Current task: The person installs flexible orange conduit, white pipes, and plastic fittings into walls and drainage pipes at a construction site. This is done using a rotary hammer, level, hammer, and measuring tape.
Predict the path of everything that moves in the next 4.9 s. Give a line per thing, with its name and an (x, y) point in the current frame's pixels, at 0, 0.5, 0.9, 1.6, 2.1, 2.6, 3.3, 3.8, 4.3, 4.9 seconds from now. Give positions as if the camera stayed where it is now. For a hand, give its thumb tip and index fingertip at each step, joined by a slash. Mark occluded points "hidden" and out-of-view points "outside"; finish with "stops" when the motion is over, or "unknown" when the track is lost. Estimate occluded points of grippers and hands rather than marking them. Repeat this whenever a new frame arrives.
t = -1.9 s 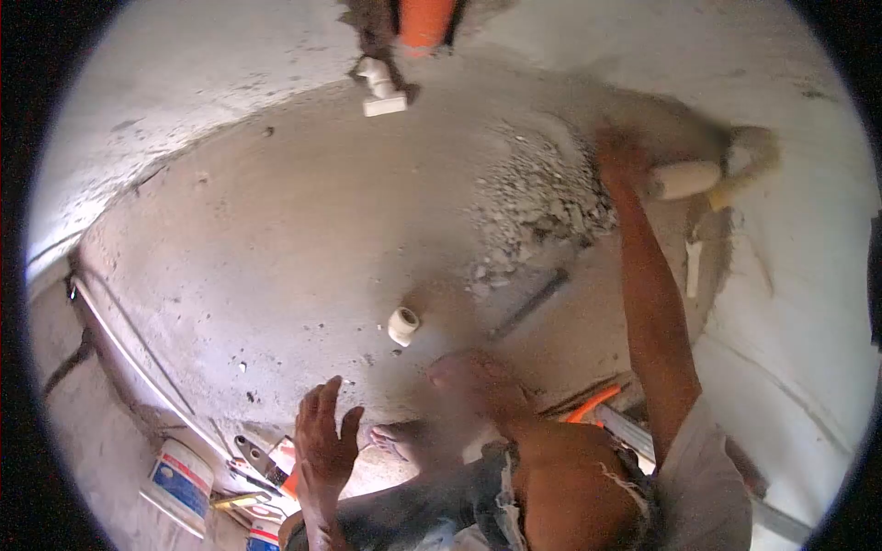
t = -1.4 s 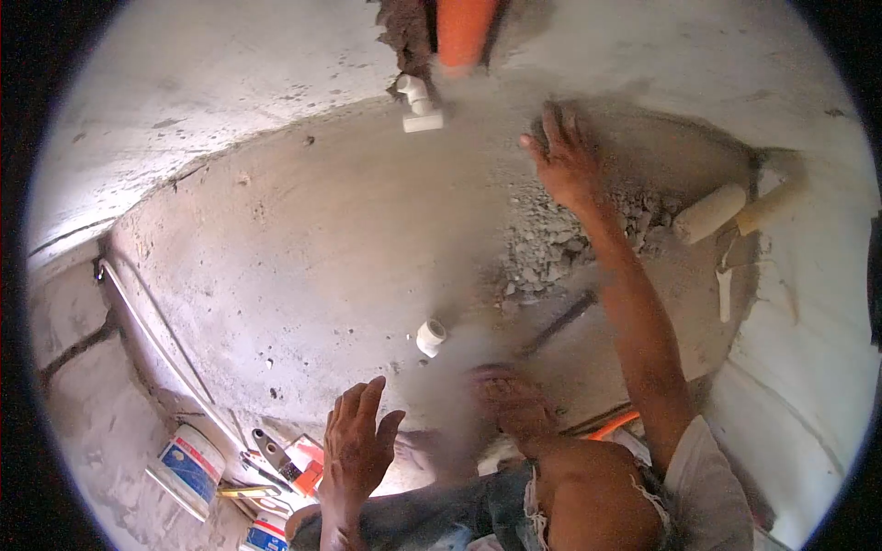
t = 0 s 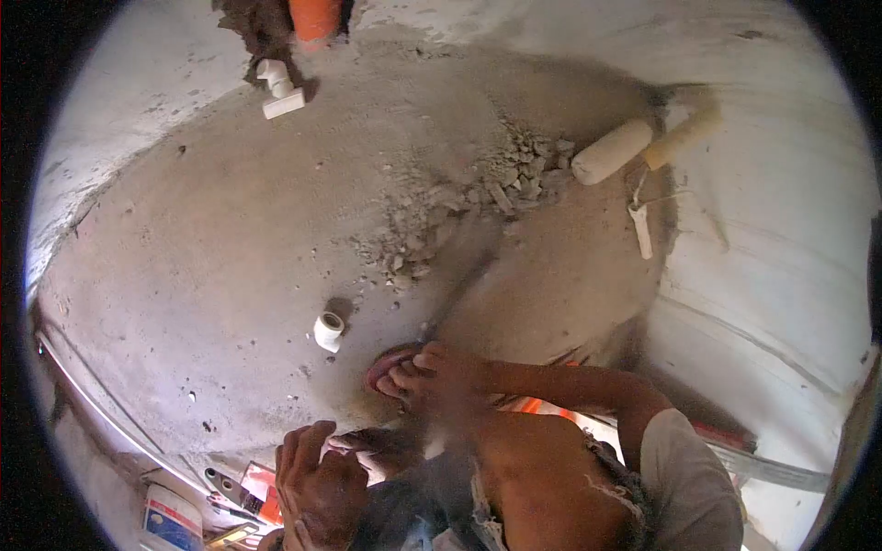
left hand: (355, 465)/(342, 442) (375, 468)/(354, 420) (354, 471)/(337, 427) (328, 453)/(302, 424) (322, 458)/(299, 429) (327, 465)/(302, 434) (331, 461)/(302, 434) (328, 459)/(301, 433) (323, 460)/(297, 434) (345, 466)/(315, 437)
right hand: (423, 391)/(396, 381) (430, 386)/(408, 384) (407, 349)/(391, 340) (272, 79)/(269, 67) (290, 71)/(291, 60) (291, 69)/(286, 55) (294, 103)/(304, 65) (296, 110)/(301, 82) (298, 97)/(308, 76) (408, 140)/(404, 115)

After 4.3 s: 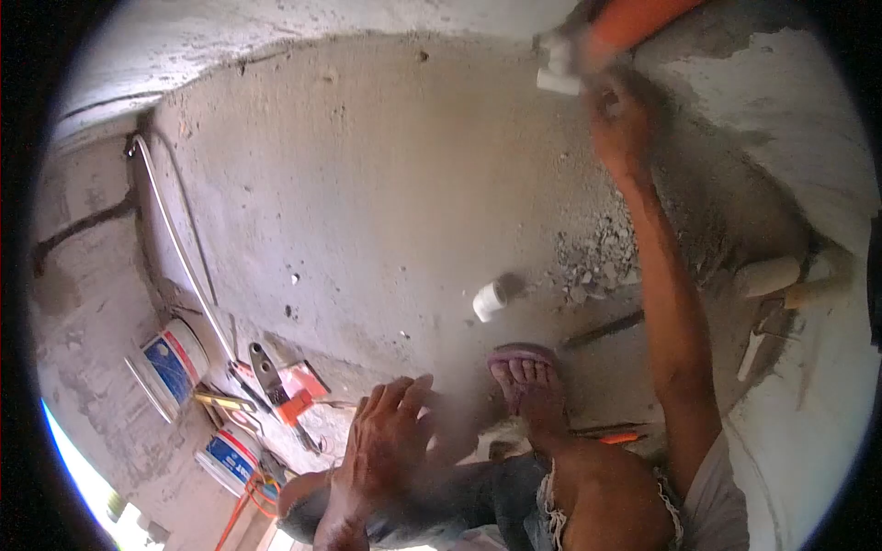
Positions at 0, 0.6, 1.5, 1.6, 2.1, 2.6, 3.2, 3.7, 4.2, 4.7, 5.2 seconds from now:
left hand: (439, 418)/(427, 383) (439, 428)/(430, 390) (430, 433)/(424, 399) (430, 430)/(427, 398) (450, 427)/(446, 391) (444, 429)/(436, 399) (446, 425)/(439, 397) (479, 429)/(484, 400) (464, 422)/(466, 390) (467, 434)/(475, 393) (471, 429)/(480, 391)
right hand: (584, 88)/(595, 74) (676, 198)/(675, 171) (681, 308)/(684, 277) (686, 294)/(690, 262) (649, 158)/(651, 141) (574, 165)/(578, 140) (489, 397)/(480, 383) (492, 400)/(478, 388) (499, 396)/(483, 381) stops

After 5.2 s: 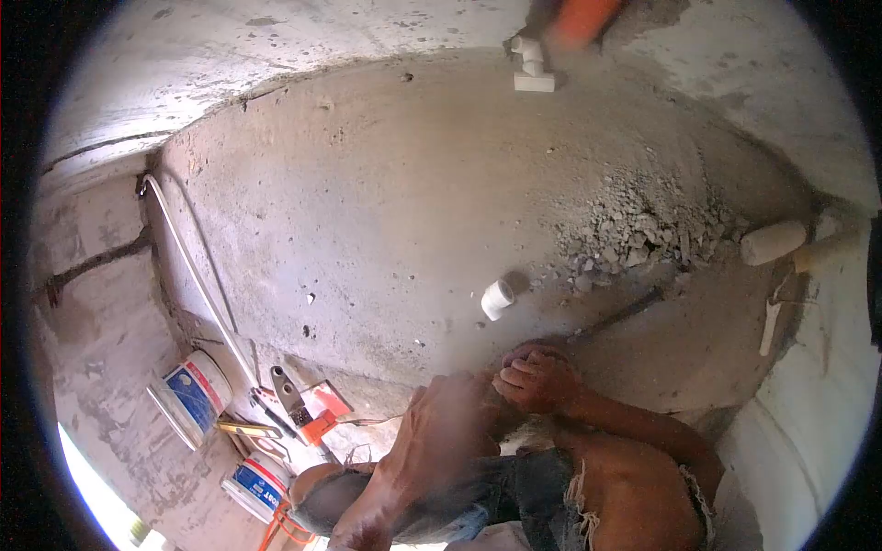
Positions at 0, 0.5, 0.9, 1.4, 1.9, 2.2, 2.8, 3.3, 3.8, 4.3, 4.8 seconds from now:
left hand: (484, 420)/(489, 380) (488, 419)/(492, 380) (489, 411)/(491, 376) (487, 410)/(489, 371) (490, 406)/(490, 367) (484, 409)/(488, 367) (480, 410)/(484, 367) (477, 409)/(476, 371) (474, 406)/(475, 371) (384, 421)/(377, 385) (257, 373)/(244, 376)

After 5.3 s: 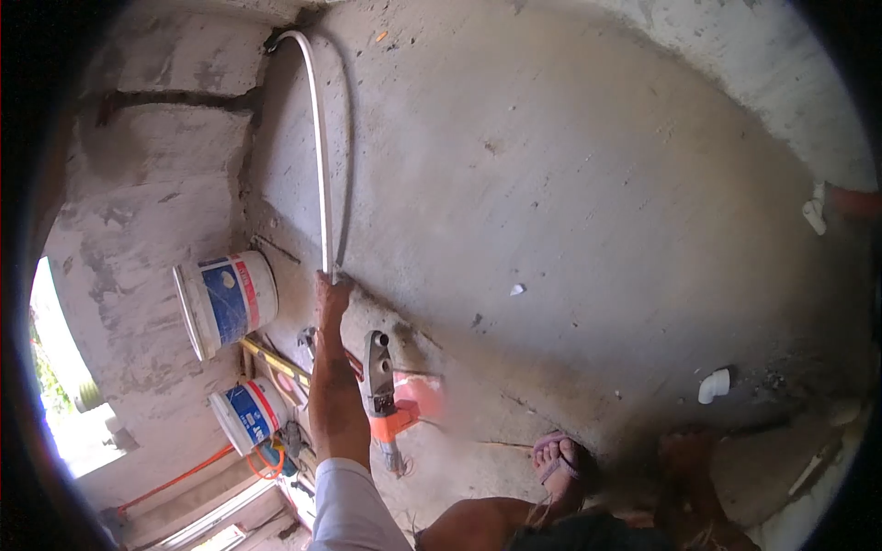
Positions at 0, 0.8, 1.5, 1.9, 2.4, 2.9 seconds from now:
long white plastic pipe: (321, 152) (321, 210) (294, 210) (350, 185) stops
left hand: (343, 282)/(325, 273) (325, 317)/(306, 254) (276, 365)/(253, 350) (414, 468)/(393, 440) (548, 538)/(538, 496) (555, 536)/(560, 490)

